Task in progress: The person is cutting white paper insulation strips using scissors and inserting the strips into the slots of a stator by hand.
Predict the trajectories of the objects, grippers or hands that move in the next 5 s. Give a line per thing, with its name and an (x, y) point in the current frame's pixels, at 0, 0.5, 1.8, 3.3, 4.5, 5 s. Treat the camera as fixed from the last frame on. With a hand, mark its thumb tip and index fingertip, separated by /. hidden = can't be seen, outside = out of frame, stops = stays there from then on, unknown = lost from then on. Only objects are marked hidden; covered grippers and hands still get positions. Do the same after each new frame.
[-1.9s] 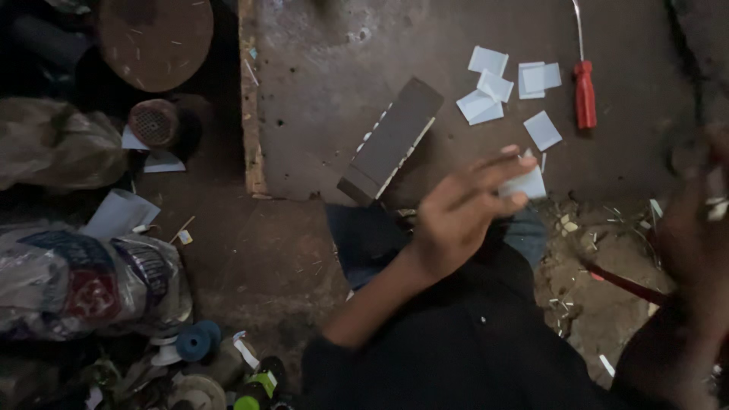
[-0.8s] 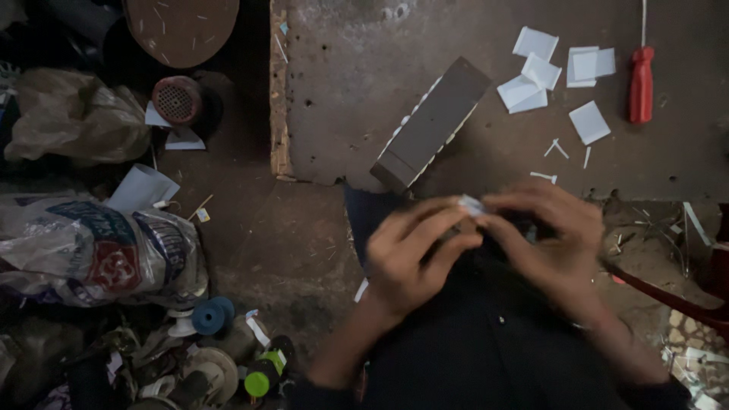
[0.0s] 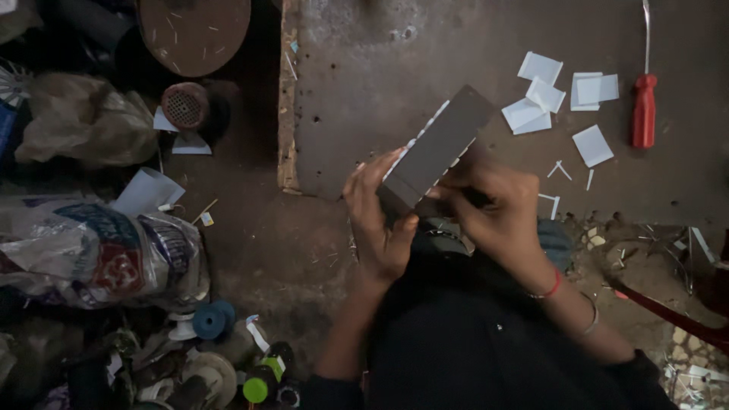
large metal scissors: hidden hidden outside (601, 276) (596, 280) (605, 287)
dark metal stator: (436, 148) (437, 147) (454, 168) stops
white insulation paper piece: (601, 88) (601, 88) (601, 88) (612, 175) (609, 185) (613, 197)
left hand: (411, 214)/(394, 152) (417, 223)/(392, 153) (568, 227)/(583, 210) (601, 177)/(618, 160) (584, 184)/(604, 171) (594, 197)/(608, 181)
right hand: (441, 187)/(446, 176) (452, 178)/(463, 178) outside (567, 330)/(547, 281) (562, 335)/(541, 270) (567, 331)/(548, 272)

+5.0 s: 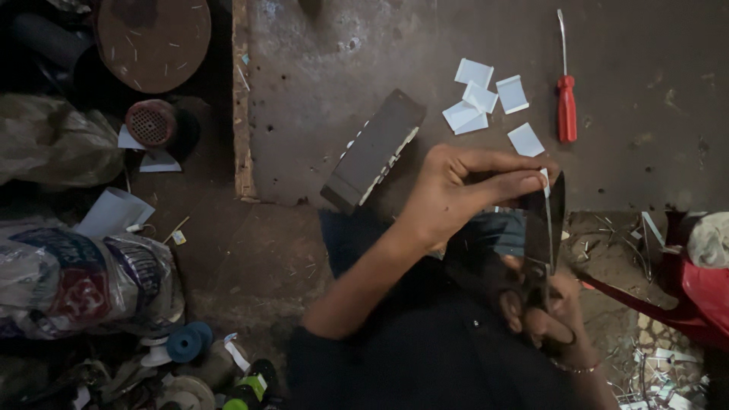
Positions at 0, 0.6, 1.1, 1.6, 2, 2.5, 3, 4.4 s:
large metal scissors: (543, 264) (694, 164) (630, 171) stops
dark metal stator: (374, 150) (374, 150) (374, 150) (374, 150) (374, 150) (374, 150) (361, 174) (372, 158)
white insulation paper piece: (544, 180) (517, 166) (496, 215) (485, 232) (461, 257) hidden hidden hidden
left hand: (527, 181)/(538, 166) (504, 174)/(522, 150) (487, 220)/(489, 198) (464, 231)/(474, 215) (459, 271)/(456, 255) (434, 156)/(408, 98) (365, 180)/(357, 129) (403, 182)/(397, 168)
right hand: (529, 316)/(509, 262) (621, 219)/(686, 179) (514, 212)/(516, 215) (496, 239)/(505, 219) (477, 261)/(476, 249) (412, 202)/(426, 187) (396, 196)/(403, 195) (660, 202)/(653, 195)

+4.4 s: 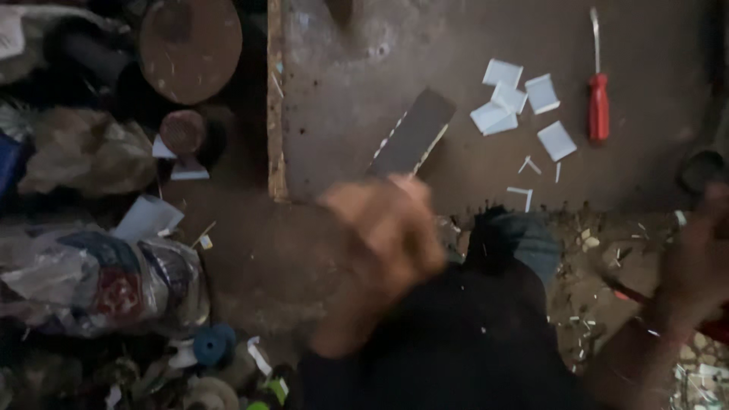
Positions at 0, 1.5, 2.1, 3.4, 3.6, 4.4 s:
large metal scissors: (706, 154) (560, 246) (557, 257) (553, 252) (552, 255) (726, 233)
white insulation paper piece: (542, 93) (559, 139) (558, 161) (553, 160) (552, 170) (536, 171)
left hand: (435, 172)/(430, 157) (536, 138)/(553, 121) (540, 164)/(553, 154) (526, 152)/(544, 146) (534, 164)/(552, 152) (523, 178)/(544, 154)
right hand: (700, 196)/(693, 188) (576, 288)/(528, 291) (543, 312)/(521, 292) (541, 309)/(516, 283) (550, 313)/(514, 285) (668, 245)/(669, 218)

